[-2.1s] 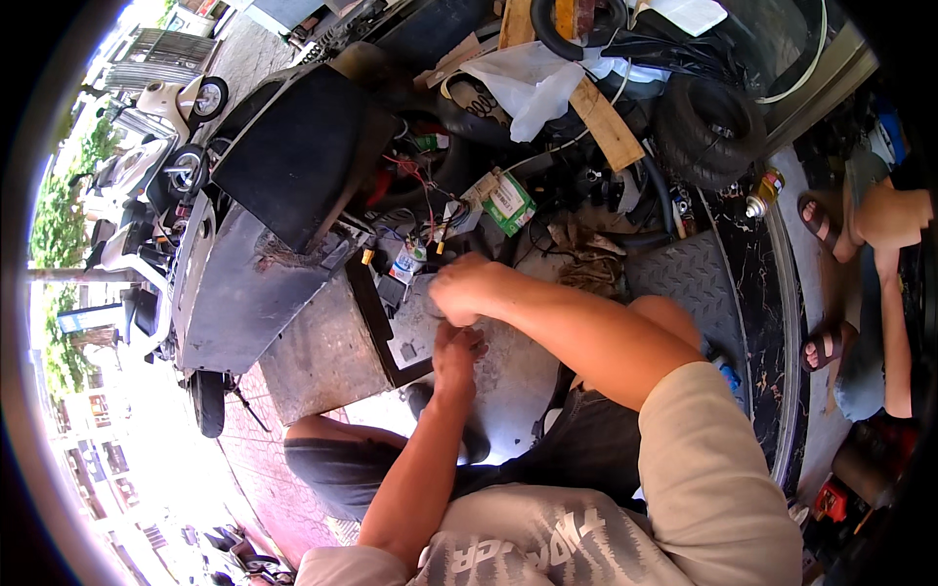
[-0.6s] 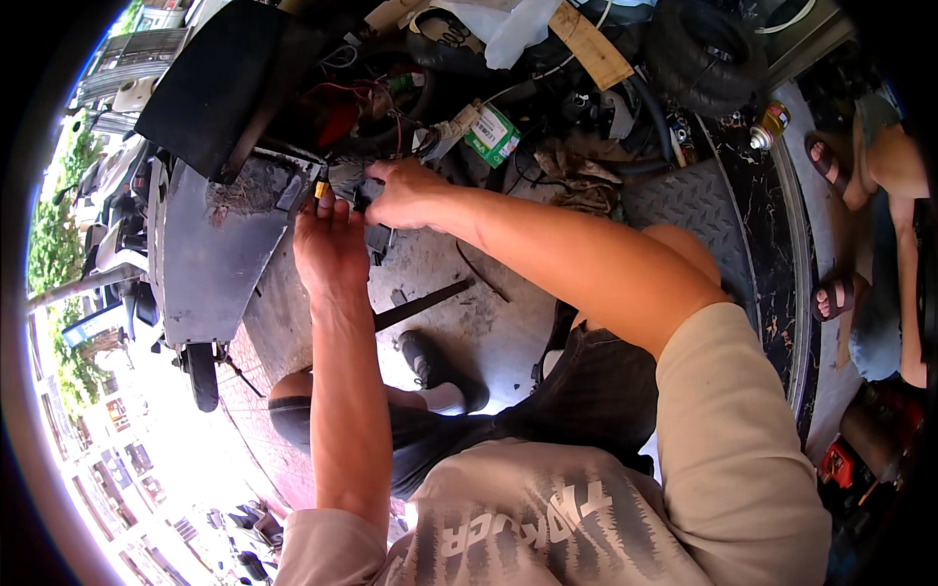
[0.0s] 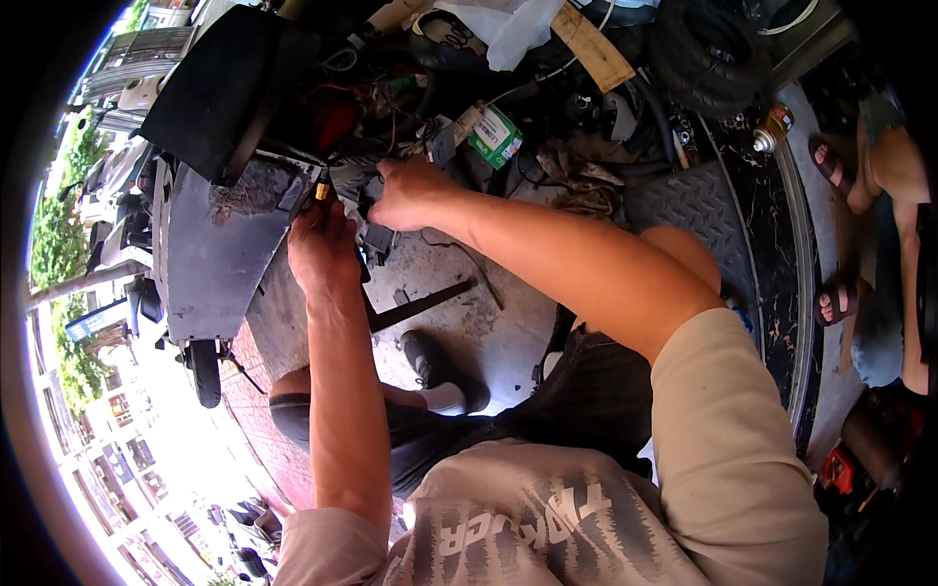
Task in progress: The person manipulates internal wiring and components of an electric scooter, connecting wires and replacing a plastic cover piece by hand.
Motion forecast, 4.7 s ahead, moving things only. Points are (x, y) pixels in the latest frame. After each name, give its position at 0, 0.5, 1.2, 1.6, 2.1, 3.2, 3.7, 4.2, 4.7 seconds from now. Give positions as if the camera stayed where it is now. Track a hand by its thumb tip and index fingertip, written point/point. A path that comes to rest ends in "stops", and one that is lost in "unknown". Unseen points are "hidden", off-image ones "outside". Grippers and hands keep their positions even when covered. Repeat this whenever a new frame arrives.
cable with red and black wires: hidden hidden (460, 162) (460, 162) (460, 162) (414, 235) (416, 281) (373, 278) (391, 243)
metal scissors: (311, 205) (303, 225) (310, 234) (315, 274) (498, 388) (495, 354) (421, 315) (388, 345) (403, 325)
left hand: (301, 211)/(314, 196) (296, 231)/(303, 232) (312, 244)/(327, 256) (335, 280)/(352, 297) (479, 390)/(498, 409) (496, 366)/(498, 366) (395, 274)/(402, 270) (334, 340)/(348, 338) (367, 292)/(379, 287)
right hand: (385, 204)/(391, 173) (394, 213)/(405, 199) outside (352, 251)/(357, 233) (339, 359)/(350, 346) (415, 270)/(425, 271) (444, 331)/(453, 326) (397, 276)/(402, 273) (393, 200)/(398, 200)

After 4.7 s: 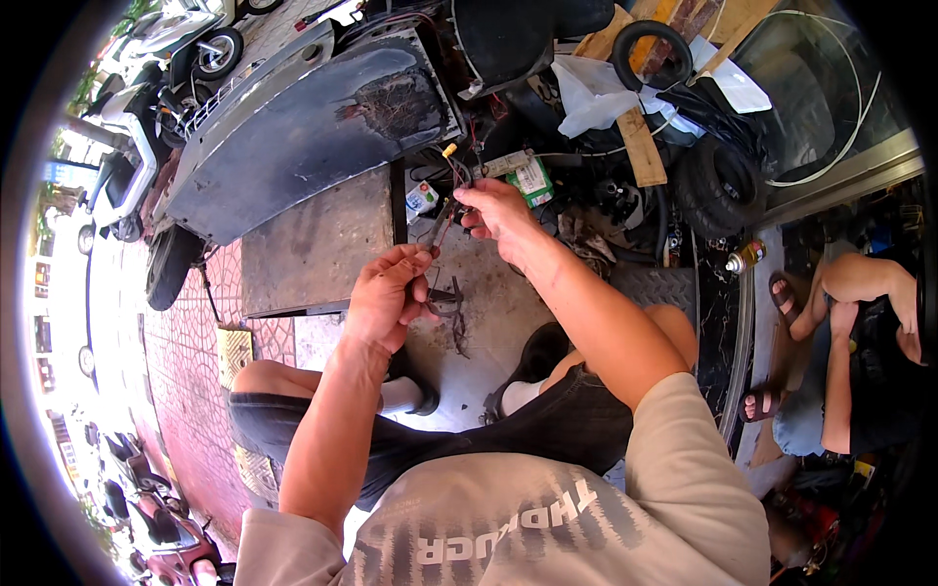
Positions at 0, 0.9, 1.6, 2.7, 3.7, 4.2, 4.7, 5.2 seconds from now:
black electric scooter: (330, 129) (330, 129) (330, 129) (330, 129) (330, 129) (330, 129) (347, 118) (346, 122)
cable with red and black wires: (444, 227) (411, 216) (503, 222) (717, 165) (783, 211) hidden hidden hidden
metal scissors: (437, 297) (422, 299) (404, 270) hidden hidden hidden hidden hidden
left hand: (419, 256)/(428, 257) (380, 254)/(394, 252) (376, 254)/(388, 256) (225, 75)/(227, 66) (223, 91)/(239, 59) (227, 89)/(240, 62) (256, 58)/(243, 82) (260, 53)/(252, 79)
right hand: (459, 193)/(460, 196) (457, 216)/(443, 205) (610, 103)/(598, 109) (790, 139)/(789, 132) (814, 193)/(809, 183) (755, 183)/(754, 188) (598, 139)/(608, 148) (522, 136)/(524, 122)

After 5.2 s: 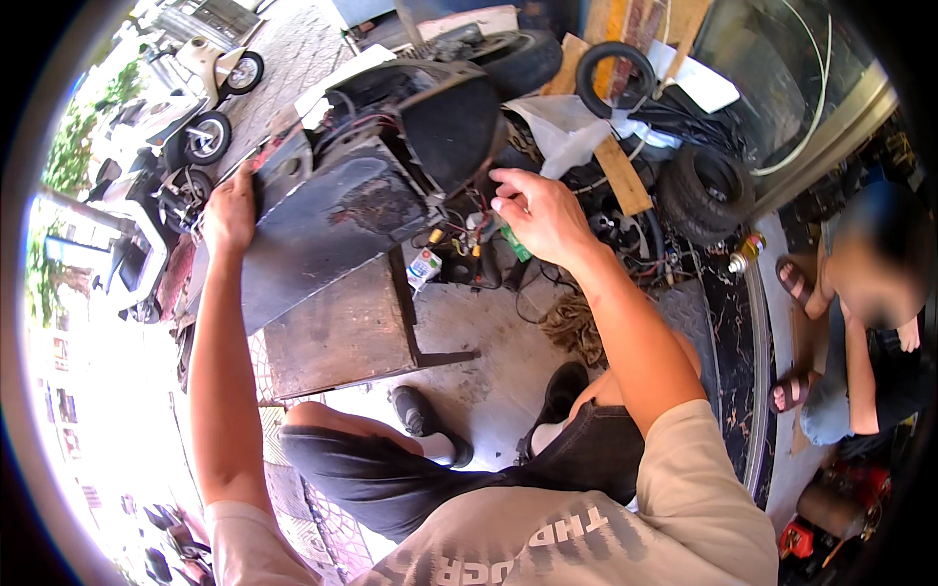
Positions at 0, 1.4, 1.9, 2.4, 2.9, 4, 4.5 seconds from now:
black electric scooter: (337, 220) (346, 201) (340, 198) stops
black plastic cover: (451, 129) (458, 129) (454, 129) (465, 141) (434, 136) (420, 140) (449, 138)
left hand: (245, 160)/(243, 182) (253, 164)/(252, 179) (306, 104)/(316, 122) (324, 120)/(330, 97) (294, 135)/(307, 108) (291, 130)/(314, 119) (315, 128)/(331, 118)
right hand: (498, 203)/(498, 188) (427, 151)/(421, 140) (396, 158)/(377, 144) (408, 131)/(390, 126) (400, 98)/(381, 102) (351, 119)/(333, 123) (374, 124)/(365, 124)

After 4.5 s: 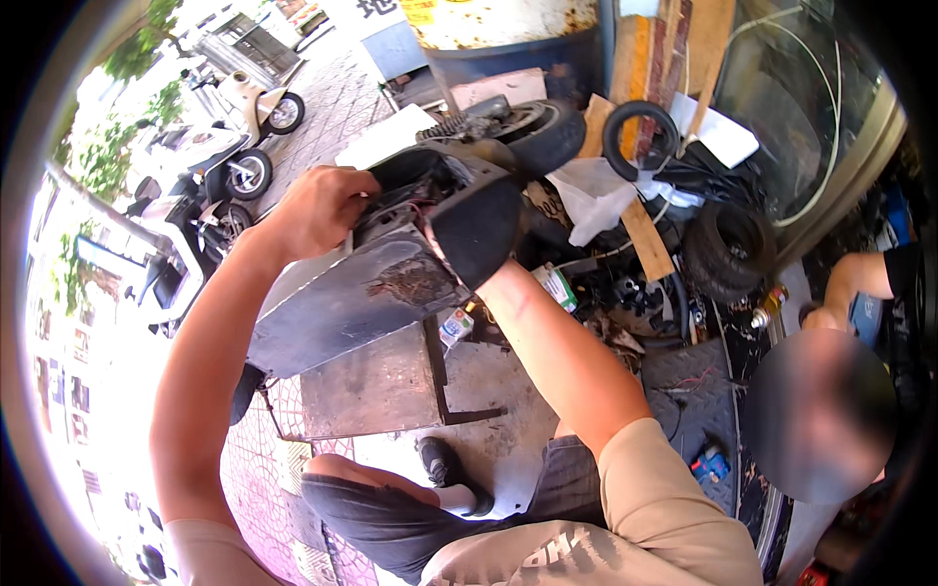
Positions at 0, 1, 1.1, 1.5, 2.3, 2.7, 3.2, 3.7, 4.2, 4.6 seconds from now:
black electric scooter: (381, 264) (364, 265) (363, 268) (376, 257) (370, 258) (379, 258) (387, 263) (376, 279) (379, 291) (379, 272)
black plastic cover: (478, 227) (510, 227) (504, 228) (505, 232) (513, 228) (511, 236) (511, 229) (490, 219) (466, 200) (477, 206)
left hand: (355, 204)/(370, 194) (348, 197)/(355, 191) (352, 196)/(357, 190) (355, 194)/(355, 181) (387, 218)/(385, 195) (398, 214)/(397, 204) (392, 197)/(393, 193) (390, 214)/(399, 191) (412, 215)/(407, 200) (284, 206)/(288, 202)
right hand: (410, 204)/(402, 202) (437, 228)/(425, 223) (431, 216)/(416, 217) (431, 225)/(413, 222) (457, 234)/(444, 234) (456, 232)/(454, 231) (479, 255)/(474, 245) (465, 252)/(469, 246) (444, 269)/(425, 262) (486, 230)/(491, 234)

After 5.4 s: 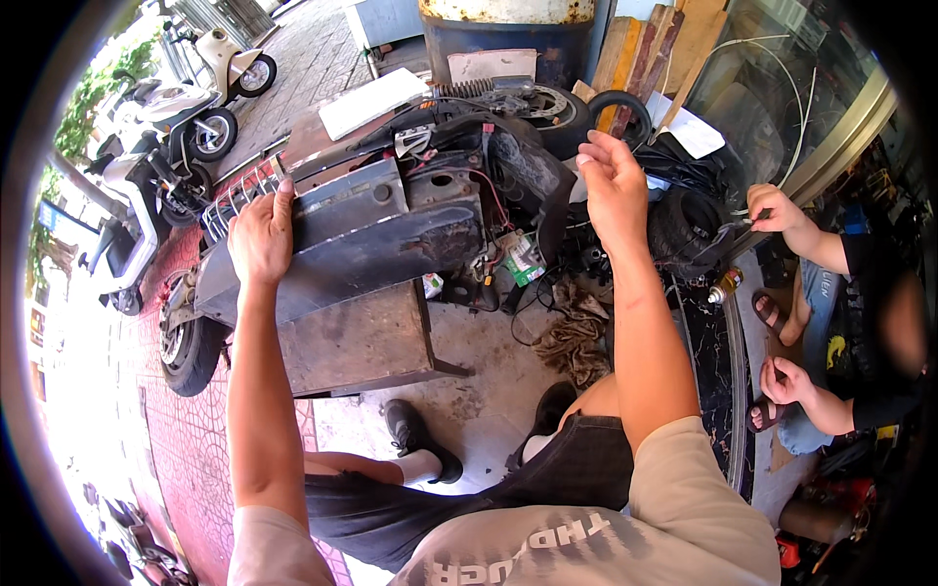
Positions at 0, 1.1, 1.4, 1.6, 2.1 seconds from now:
black electric scooter: (381, 212) (340, 349) (338, 356) (341, 365) (349, 352)
black plastic cover: (545, 198) hidden hidden hidden (518, 347)
left hand: (286, 182)/(280, 213) (371, 409)/(343, 389) (225, 422)/(249, 429) (156, 380)/(179, 359) (160, 354)/(173, 321)
right hand: (582, 157)/(590, 136) (291, 316)/(285, 247) (293, 304)/(284, 238) (301, 354)/(283, 324) (537, 359)/(574, 352)

